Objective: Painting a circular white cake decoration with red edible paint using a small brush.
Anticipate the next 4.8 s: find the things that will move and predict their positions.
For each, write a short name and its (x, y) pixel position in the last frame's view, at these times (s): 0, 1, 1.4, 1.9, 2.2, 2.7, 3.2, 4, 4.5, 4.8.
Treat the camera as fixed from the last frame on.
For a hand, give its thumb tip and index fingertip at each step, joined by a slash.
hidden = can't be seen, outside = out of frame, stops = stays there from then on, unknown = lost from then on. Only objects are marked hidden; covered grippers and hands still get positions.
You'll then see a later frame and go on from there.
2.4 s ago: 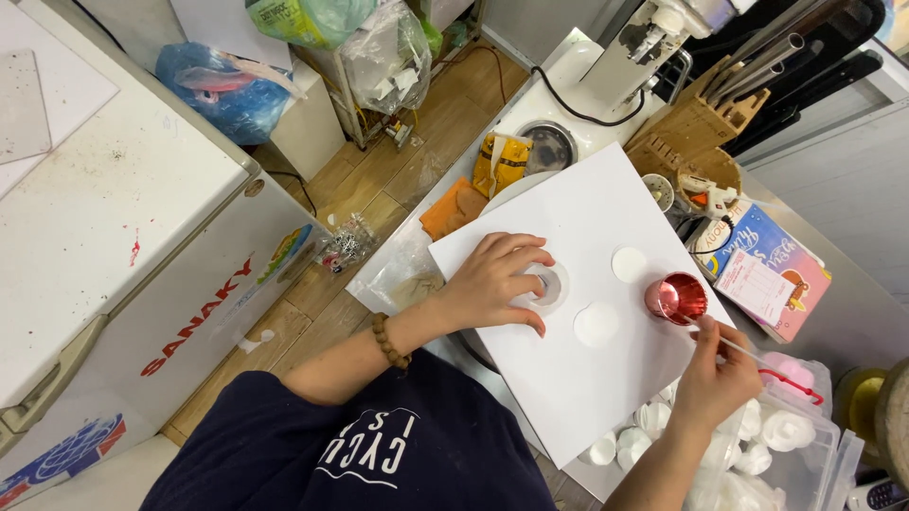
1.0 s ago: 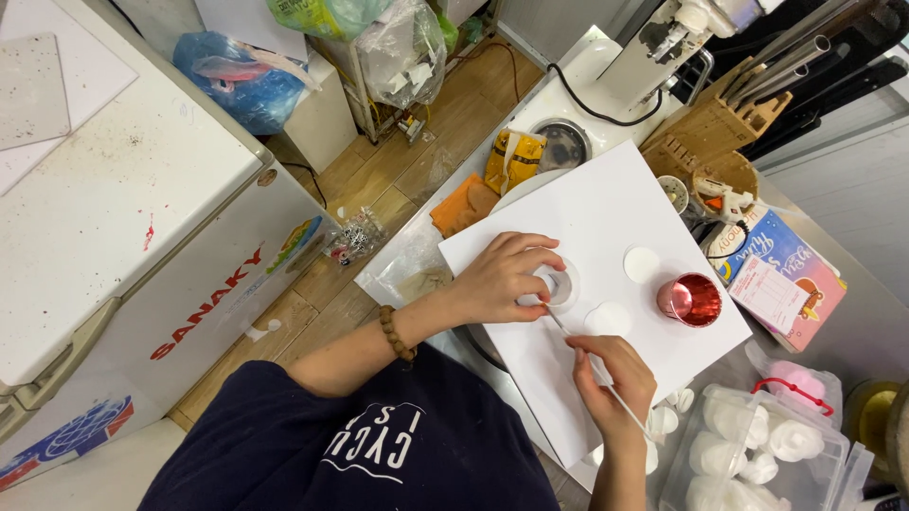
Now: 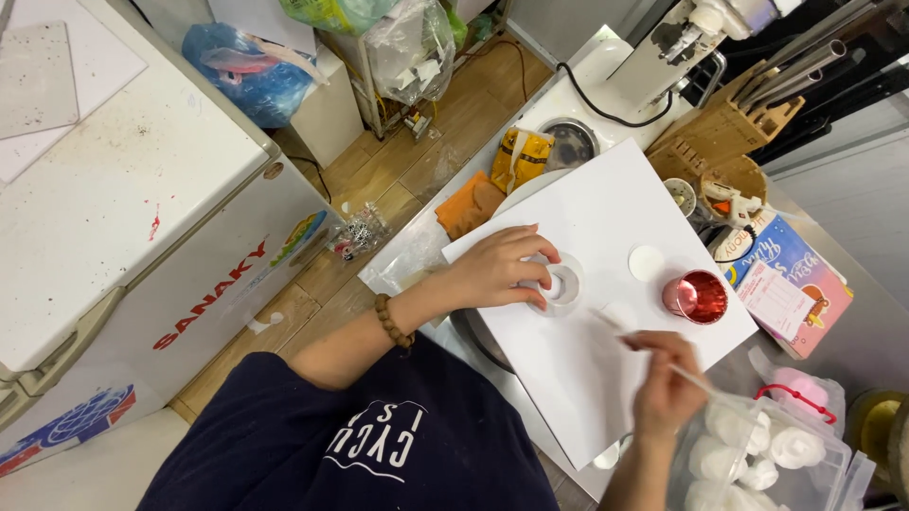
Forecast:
thin white paintbrush: (665, 359) (630, 346) (625, 344) (628, 354) (628, 362) (659, 356) (623, 314) (592, 296) (579, 331) (585, 334)
white flower cake decoration: (560, 284) (560, 284) (549, 286) (552, 299) stops
round white petal disc: (611, 322) (611, 322) (611, 322) (611, 322) (603, 346) (611, 349) (574, 310) (549, 297) (549, 295) hidden
left hand: (541, 310)/(538, 287) (538, 311)/(541, 284) (538, 294)/(540, 266) (536, 326)/(572, 275) (532, 309)/(547, 270) (538, 303)/(546, 283) (541, 295)/(549, 278) (537, 299)/(543, 289) (537, 323)/(532, 307) (536, 323)/(520, 311)
right hand: (662, 344)/(645, 339) (609, 325)/(596, 322) (601, 334)/(619, 324) (594, 345)/(618, 337) (589, 360)/(614, 348) (616, 346)/(651, 350) (572, 317)/(614, 311) (540, 313)/(583, 296) (551, 320)/(570, 328) (553, 322)/(577, 333)

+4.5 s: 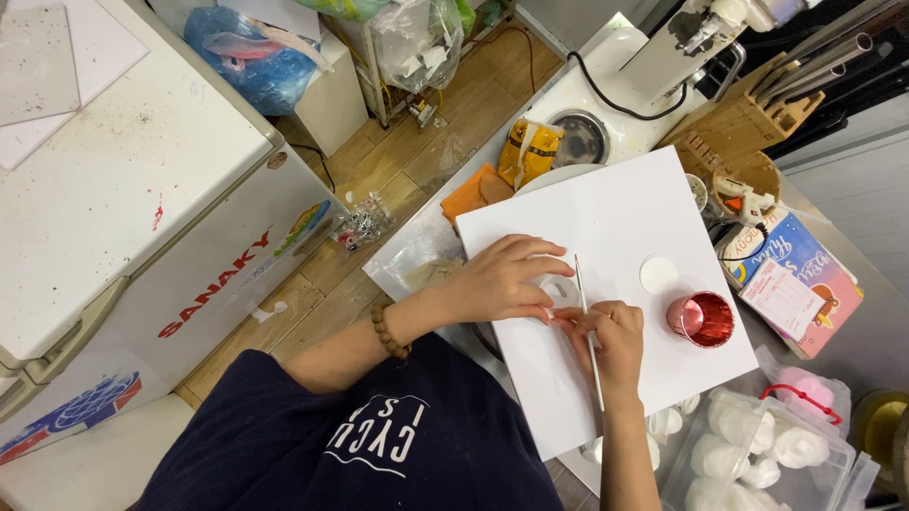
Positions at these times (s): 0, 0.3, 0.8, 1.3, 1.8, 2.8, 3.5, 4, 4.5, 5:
thin white paintbrush: (588, 332) (593, 335) (654, 341) (628, 343) (617, 298) (593, 304) (594, 321) (628, 347) (638, 351) (605, 299)
round white petal disc: hidden hidden (599, 336) (596, 339) (569, 307) (561, 293) (564, 297) hidden hidden hidden
round white petal disc: hidden hidden hidden hidden hidden hidden hidden (599, 342) (593, 346) (561, 305)
left hand: (546, 323)/(541, 307) (545, 323)/(529, 311) (544, 316)/(545, 314) (543, 293)/(543, 296) (542, 290)/(544, 286) (543, 313)/(545, 297) (545, 309)/(540, 304) (550, 323)/(541, 304) (541, 310)/(539, 303) (547, 287)/(573, 276)
right hand: (559, 319)/(579, 328) (561, 322)/(586, 334) (611, 340)/(640, 337) (585, 353)/(623, 339) (570, 312)/(614, 300) (551, 310)/(585, 309) (565, 320)/(590, 325) (594, 352)/(627, 345) (588, 351)/(631, 350) (561, 306)/(600, 300)

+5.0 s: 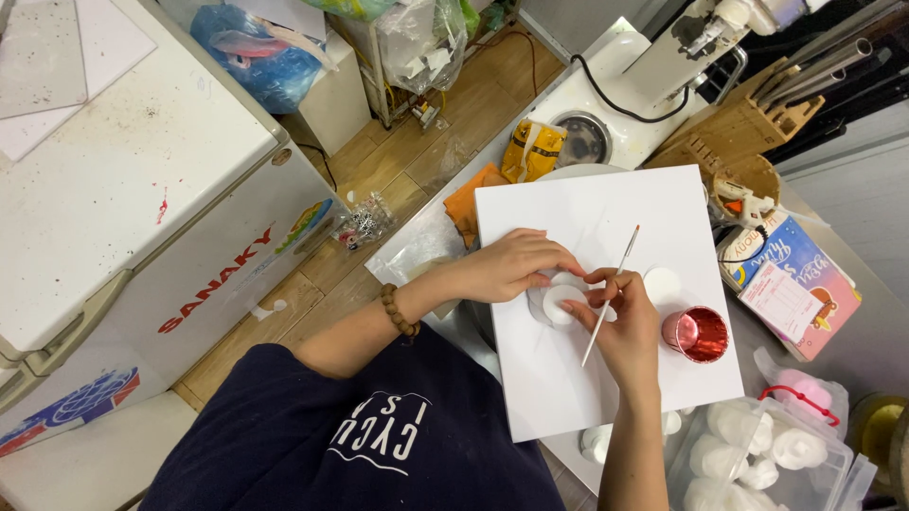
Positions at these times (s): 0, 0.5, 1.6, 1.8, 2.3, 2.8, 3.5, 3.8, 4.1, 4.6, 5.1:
thin white paintbrush: (609, 297) (608, 289) (591, 328) (675, 345) (748, 358) (643, 359) (671, 355) (749, 364) (772, 372) (729, 381) (717, 358)
round white petal disc: (662, 285) (662, 285) (662, 285) (662, 285) (662, 285) (662, 285) (662, 285) (662, 285) (662, 285) (668, 267) (625, 175)
left hand: (551, 285)/(578, 274) (554, 306)/(570, 277) (543, 320)/(545, 313) (554, 328)/(541, 305) (552, 316)/(539, 310) (558, 321)/(543, 308) (551, 318)/(544, 308) (557, 299)/(555, 292) (646, 287)/(664, 268) (653, 262)/(668, 243) (584, 201)/(594, 197)
right hand: (565, 304)/(604, 298) (565, 296)/(600, 289) (570, 331)/(581, 328) (668, 345)/(661, 322) (738, 331)/(717, 335) (635, 342)/(621, 339) (651, 334)/(636, 333) (747, 340)/(727, 341) (752, 334)/(739, 338) (724, 358)/(724, 344) (696, 331)/(705, 321)

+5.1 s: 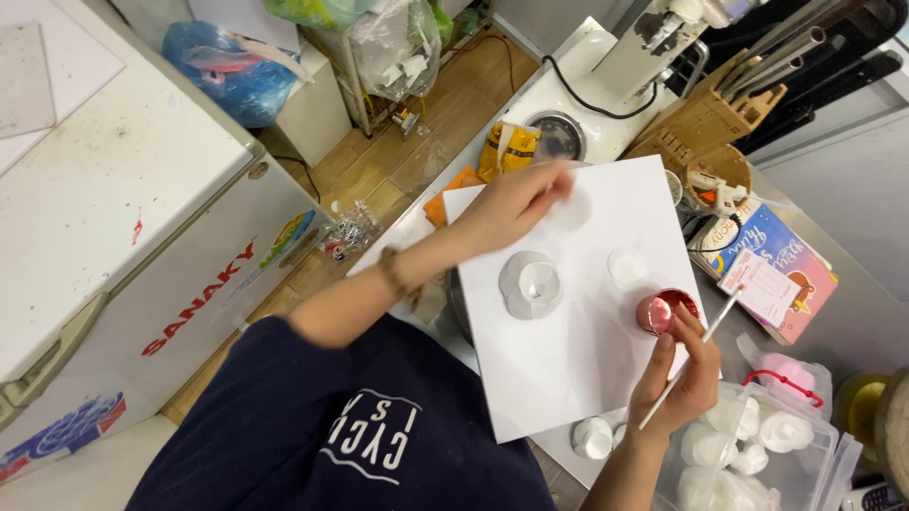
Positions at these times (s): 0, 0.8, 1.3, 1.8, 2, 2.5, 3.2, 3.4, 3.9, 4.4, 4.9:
thin white paintbrush: (692, 358) (675, 469) (671, 500) outside (615, 484) (635, 438) (637, 407) (661, 416) (608, 374) (594, 362) (585, 362)
shiny red cup: (666, 312) (666, 312) (666, 312) (666, 312) (666, 312) (590, 427) (593, 415) (611, 415) stops
white flower cake decoration: (531, 284) (357, 210) (301, 257) (278, 332) (377, 403) (442, 504) (442, 504) (442, 504) (442, 504) (480, 466) (480, 457)
round white petal disc: (571, 182) (343, 176) (287, 226) (269, 282) (383, 366) (421, 380) (471, 398) (491, 389) (540, 388) (518, 390) (514, 388)
left hand: (556, 206)/(565, 201) (376, 235)/(351, 172) (318, 273)/(286, 217) (310, 321)/(275, 266) (406, 396)/(405, 321) (486, 413)/(500, 367) (485, 377)/(492, 363) (492, 363)/(497, 345) (534, 374)/(544, 352) (516, 388)/(551, 318) (521, 387)/(550, 324)
right hand: (670, 331)/(679, 321) (636, 413)/(719, 416) unknown

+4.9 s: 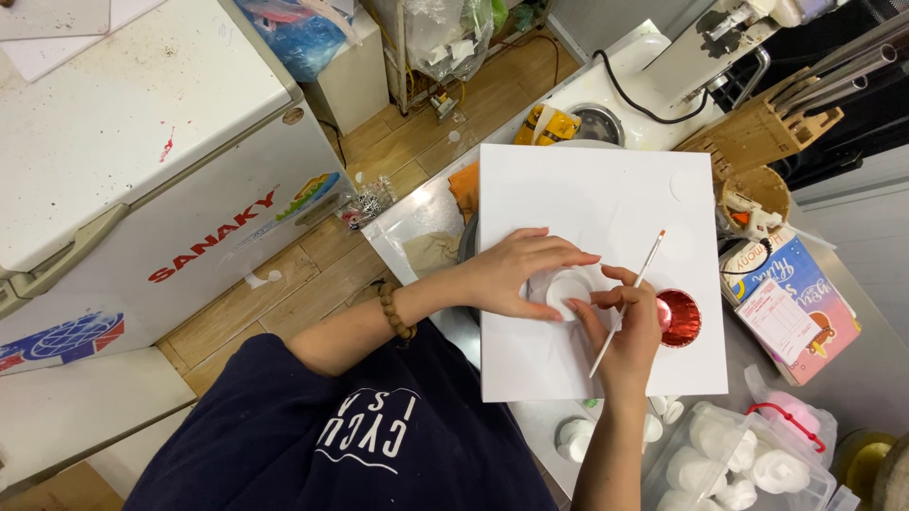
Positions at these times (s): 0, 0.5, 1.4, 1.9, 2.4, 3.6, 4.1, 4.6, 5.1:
thin white paintbrush: (626, 304) (604, 334) (600, 332) (589, 334) (751, 372) (706, 277) (729, 265) (647, 304) (633, 300)
white flower cake decoration: (568, 294) (568, 296) (575, 294) (589, 293) (599, 291) (607, 298) (611, 306) (604, 305) (597, 303)
round white petal disc: (677, 244) (677, 244) (677, 244) (677, 244) (677, 244) (697, 250) (704, 253) (626, 313) (609, 309)
left hand: (553, 325)/(596, 259) (555, 309)/(548, 298) (550, 323)/(545, 308) (556, 322)/(545, 299) (559, 292)/(547, 291) (568, 319)/(560, 303) (574, 315)/(561, 303) (561, 311)/(597, 270) (559, 306)/(597, 265)
right hand: (570, 300)/(607, 297) (569, 321)/(587, 333) (569, 321)/(585, 331) (566, 324)/(576, 316) (730, 342)/(700, 336) (660, 257)/(701, 250) (679, 253)/(718, 252) (597, 306)/(639, 297) (588, 301)/(623, 292)

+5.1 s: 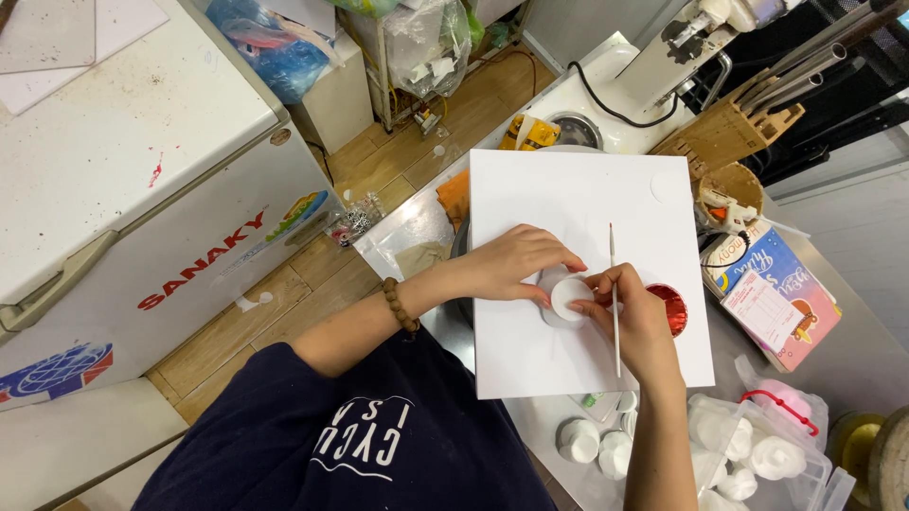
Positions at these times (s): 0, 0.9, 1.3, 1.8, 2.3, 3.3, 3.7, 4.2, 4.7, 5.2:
thin white paintbrush: (615, 301) (610, 312) (591, 341) (594, 345) (589, 340) (690, 371) (699, 366) (623, 377) (611, 361) (625, 358)
left hand: (545, 311)/(579, 268) (552, 315)/(552, 300) (553, 320)/(553, 307) (546, 324)/(539, 310) (542, 328)/(533, 316) (544, 319)/(529, 304) (552, 313)/(536, 304) (542, 317)/(530, 297) stops
right hand: (572, 304)/(604, 293) (567, 317)/(599, 309) (567, 323)/(575, 317) (574, 327)/(588, 339) (565, 325)/(581, 335) (670, 345)/(668, 331) (658, 335)/(658, 336) (594, 345)/(595, 341) (572, 321)/(573, 320) (595, 325)/(593, 330)

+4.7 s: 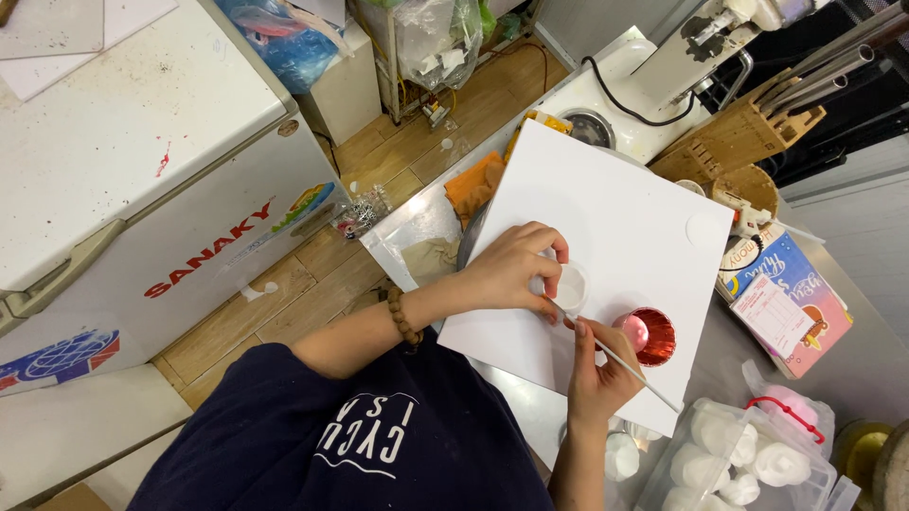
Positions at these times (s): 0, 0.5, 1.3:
thin white paintbrush: (622, 363) (637, 360) (643, 350)
right hand: (583, 322)/(583, 321) (606, 327)/(604, 332) (614, 325)/(609, 327)

